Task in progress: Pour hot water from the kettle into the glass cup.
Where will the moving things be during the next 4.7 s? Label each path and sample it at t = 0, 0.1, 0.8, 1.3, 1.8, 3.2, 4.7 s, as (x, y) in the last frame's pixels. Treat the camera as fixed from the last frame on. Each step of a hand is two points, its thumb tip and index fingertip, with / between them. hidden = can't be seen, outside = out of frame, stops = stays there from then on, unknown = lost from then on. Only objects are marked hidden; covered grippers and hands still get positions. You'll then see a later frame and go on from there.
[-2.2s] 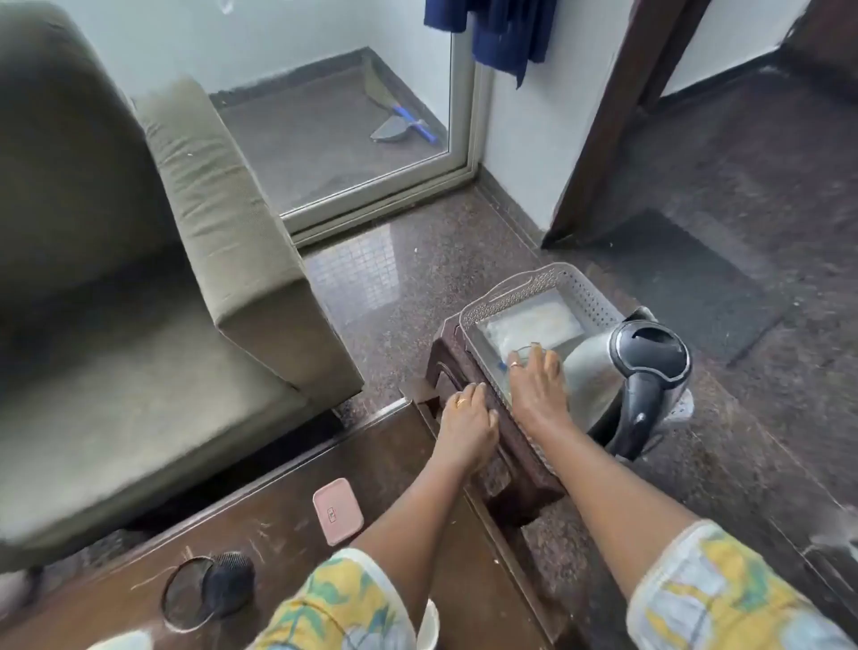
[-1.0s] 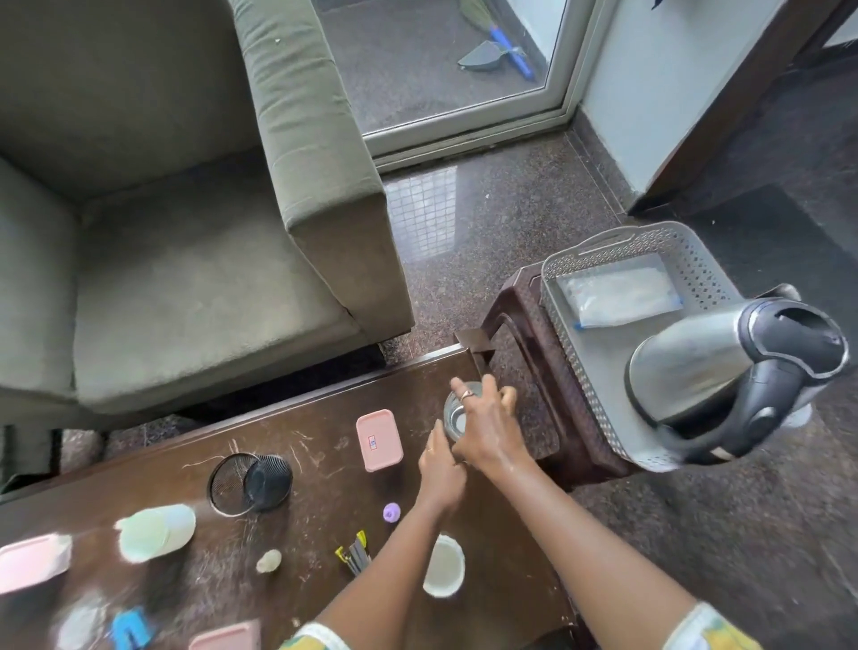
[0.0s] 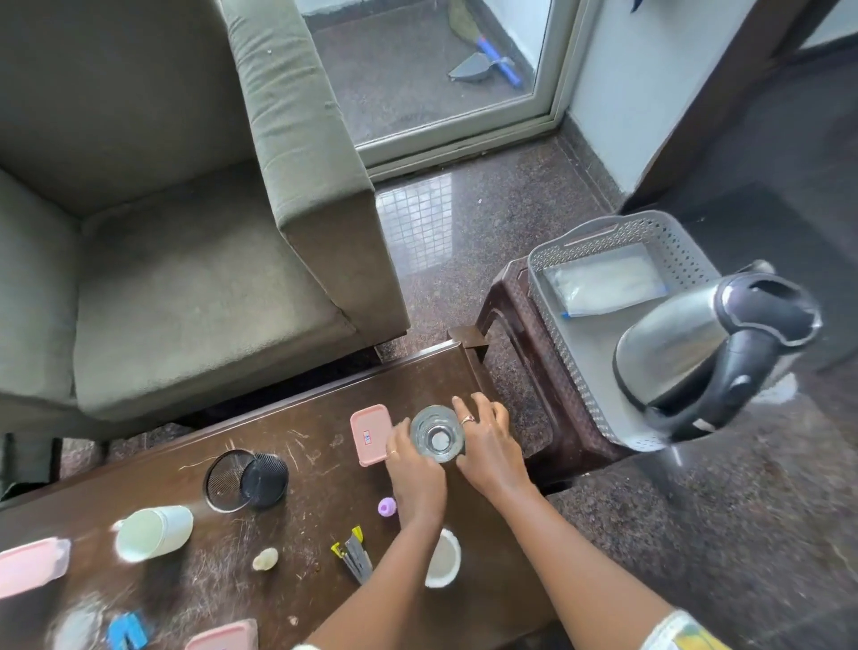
steel kettle with black handle: (706, 351) (706, 351) (686, 347) (686, 324) (580, 332) (520, 492) (535, 493)
left hand: (420, 460)/(407, 420) (447, 444)/(438, 399) (621, 395)/(627, 340) (509, 418)/(505, 369) (437, 460)/(422, 421) (433, 454)/(403, 421) (439, 452)/(404, 425)
right hand: (467, 445)/(460, 391) (496, 430)/(501, 389) (679, 378)/(711, 393) (734, 360)/(763, 351) (648, 334)/(666, 308) (484, 465)/(499, 460) (499, 463)/(511, 456)

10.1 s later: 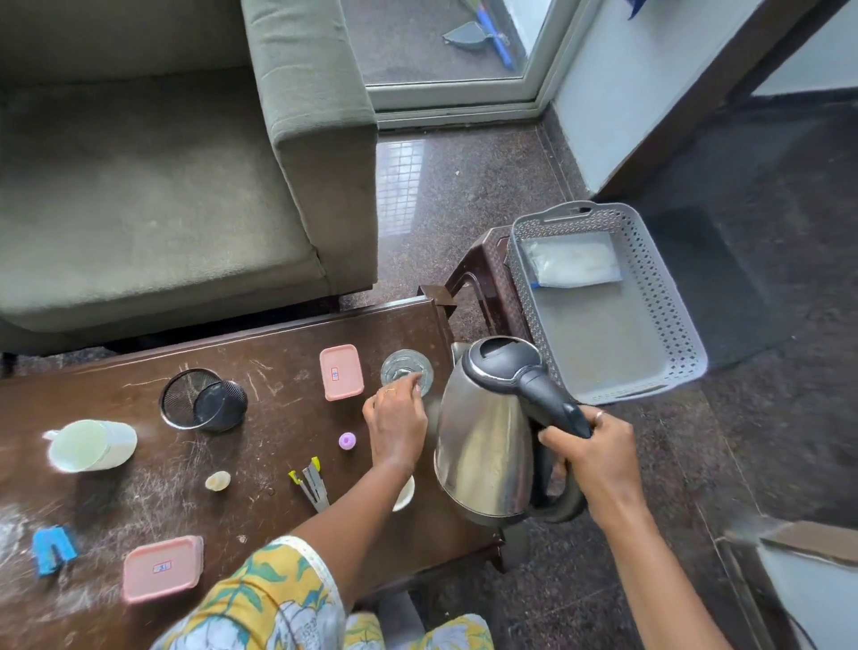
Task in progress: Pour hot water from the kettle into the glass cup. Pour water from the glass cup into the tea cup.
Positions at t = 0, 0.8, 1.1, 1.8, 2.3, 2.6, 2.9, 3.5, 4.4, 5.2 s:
clear drinking glass: (406, 373) (406, 373) (406, 373) (406, 373) (406, 373) (397, 374) (393, 379) (215, 346) (94, 390) (124, 396)
steel kettle with black handle: (496, 429) (658, 322) (629, 322) (632, 334) (640, 341) stops
pale green-white tea cup: (91, 445) (91, 445) (91, 445) (91, 445) (91, 445) (91, 445) (91, 445) (91, 445) (71, 449) (47, 460)
left hand: (412, 386)/(415, 371) (547, 353)/(543, 331) (539, 364)/(560, 333) (536, 367)/(550, 338) (451, 378)/(431, 339) (401, 399)/(367, 364) (378, 401)/(377, 373) (131, 411)/(128, 357) (85, 459)/(55, 424) (116, 439)/(73, 406)
right hand: (543, 437)/(550, 436) (745, 325)/(762, 343) (688, 322)/(692, 335) (666, 339)/(680, 351) (468, 384)/(480, 352) (398, 415)/(407, 341) (381, 405)/(393, 350) (209, 378)/(228, 296) (93, 420)/(84, 353) (116, 431)/(114, 363)

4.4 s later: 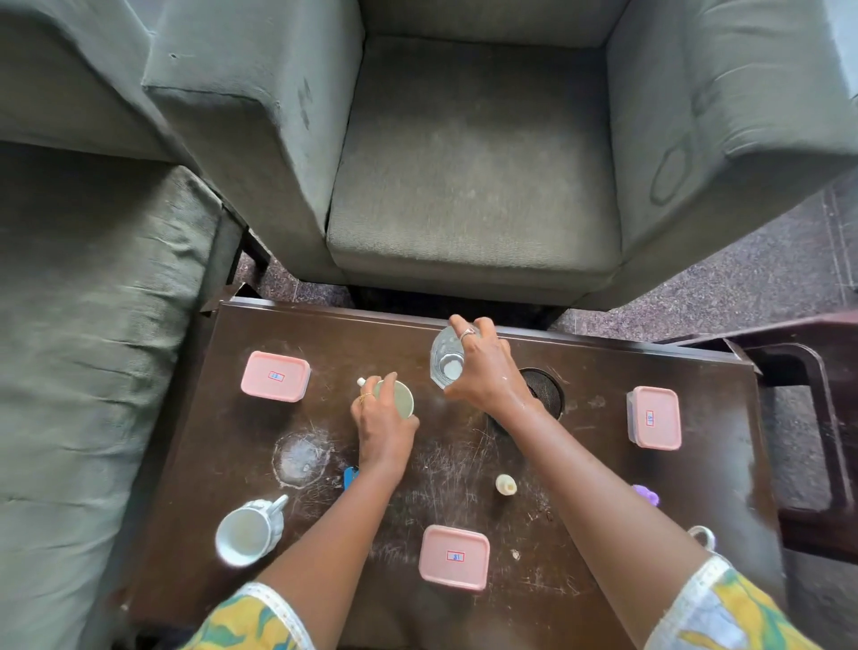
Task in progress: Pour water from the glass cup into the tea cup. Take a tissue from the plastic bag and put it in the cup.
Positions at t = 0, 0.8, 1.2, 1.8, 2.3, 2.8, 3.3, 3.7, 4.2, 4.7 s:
clear drinking glass: (452, 358) (452, 367) (451, 372) stops
clear zip bag with blue seal: outside outside outside outside outside outside outside (846, 357) (683, 376) (678, 406)
pale green-white tea cup: (391, 399) (372, 402) stops
left hand: (410, 418)/(391, 372) (440, 408)/(412, 362) (433, 407)/(415, 358) (504, 388)/(503, 337) outside outside outside (836, 399)/outside (653, 388)/(668, 387) (646, 422)/(664, 414)
right hand: (448, 389)/(452, 318) (445, 401)/(455, 332) (443, 401)/(454, 335) (522, 382)/(535, 330) outside outside outside outside (734, 421)/(752, 403) (690, 406)/(688, 409)

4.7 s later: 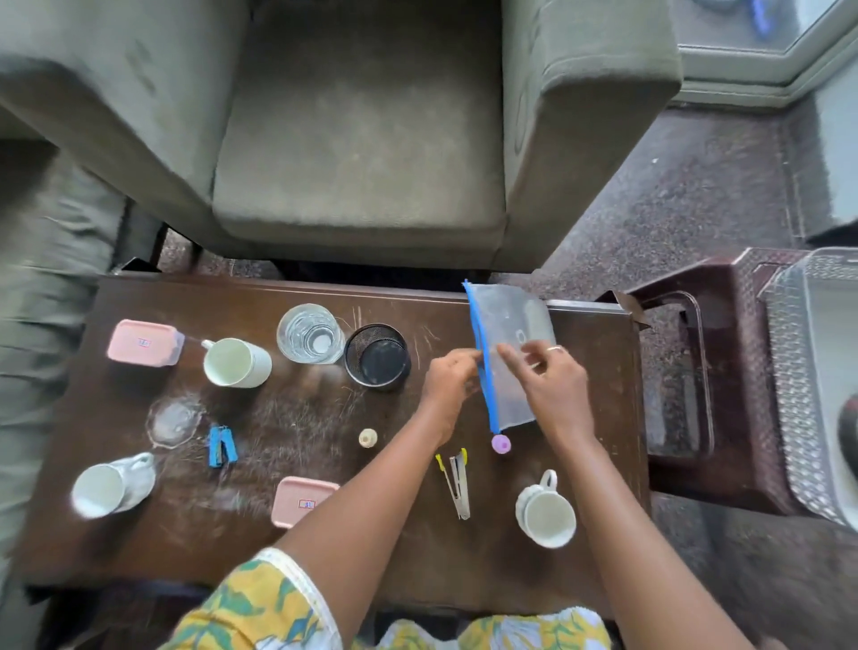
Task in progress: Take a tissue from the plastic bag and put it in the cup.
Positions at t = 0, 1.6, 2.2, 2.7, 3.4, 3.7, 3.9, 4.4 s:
clear zip bag with blue seal: (512, 351) (627, 391) (617, 386) (611, 379) (610, 385) (617, 383) (614, 379) (636, 389)
left hand: (475, 366)/(494, 358) (555, 386)/(589, 353) (552, 379)/(579, 344) (548, 374)/(575, 340) (543, 379)/(575, 346) (556, 382)/(583, 351) (559, 380)/(579, 346) (592, 360)/(608, 332)
right hand: (500, 347)/(515, 352) (579, 396)/(578, 387) (596, 374)/(576, 375) (584, 379)/(580, 381) (573, 385)/(576, 373) (568, 373)/(569, 383) (583, 367)/(577, 374) (623, 351)/(630, 346)

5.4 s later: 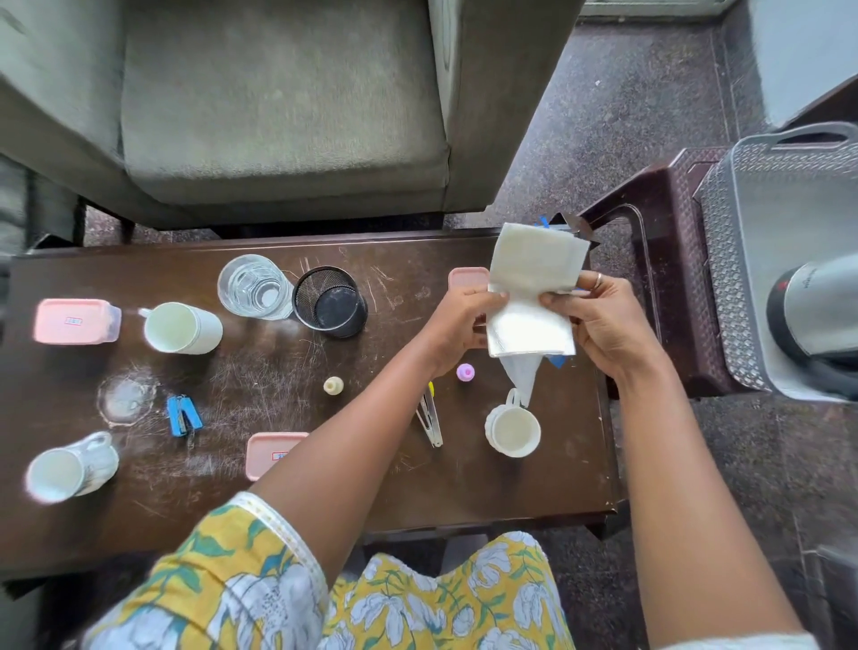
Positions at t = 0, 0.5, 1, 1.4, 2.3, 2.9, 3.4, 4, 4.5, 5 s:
clear zip bag with blue seal: (531, 357) (524, 294) (490, 261) (283, 100) (98, 191) (73, 168) (149, 263) (186, 270) (224, 288) (246, 330)
white folded tissue: (535, 290) (520, 310) (544, 241) (417, 260) (298, 303) (204, 304) (204, 304) (204, 304) hidden hidden
left hand: (505, 298)/(518, 296) (502, 292)/(508, 297) (486, 264)/(489, 262) (295, 174)/(280, 120) (128, 246)/(102, 201) (60, 231)/(67, 146) outside/(34, 174) (92, 242)/(80, 234) (97, 262)/(77, 243) (193, 324)/(192, 296)
right hand: (536, 303)/(535, 283) (531, 288)/(535, 291) (557, 248)/(571, 216) (442, 255)/(439, 234) (336, 290)/(334, 291) (207, 189)/(217, 135) (151, 190)/(177, 170) (257, 261)/(287, 251) (302, 311)/(297, 280) (279, 306)/(281, 304)

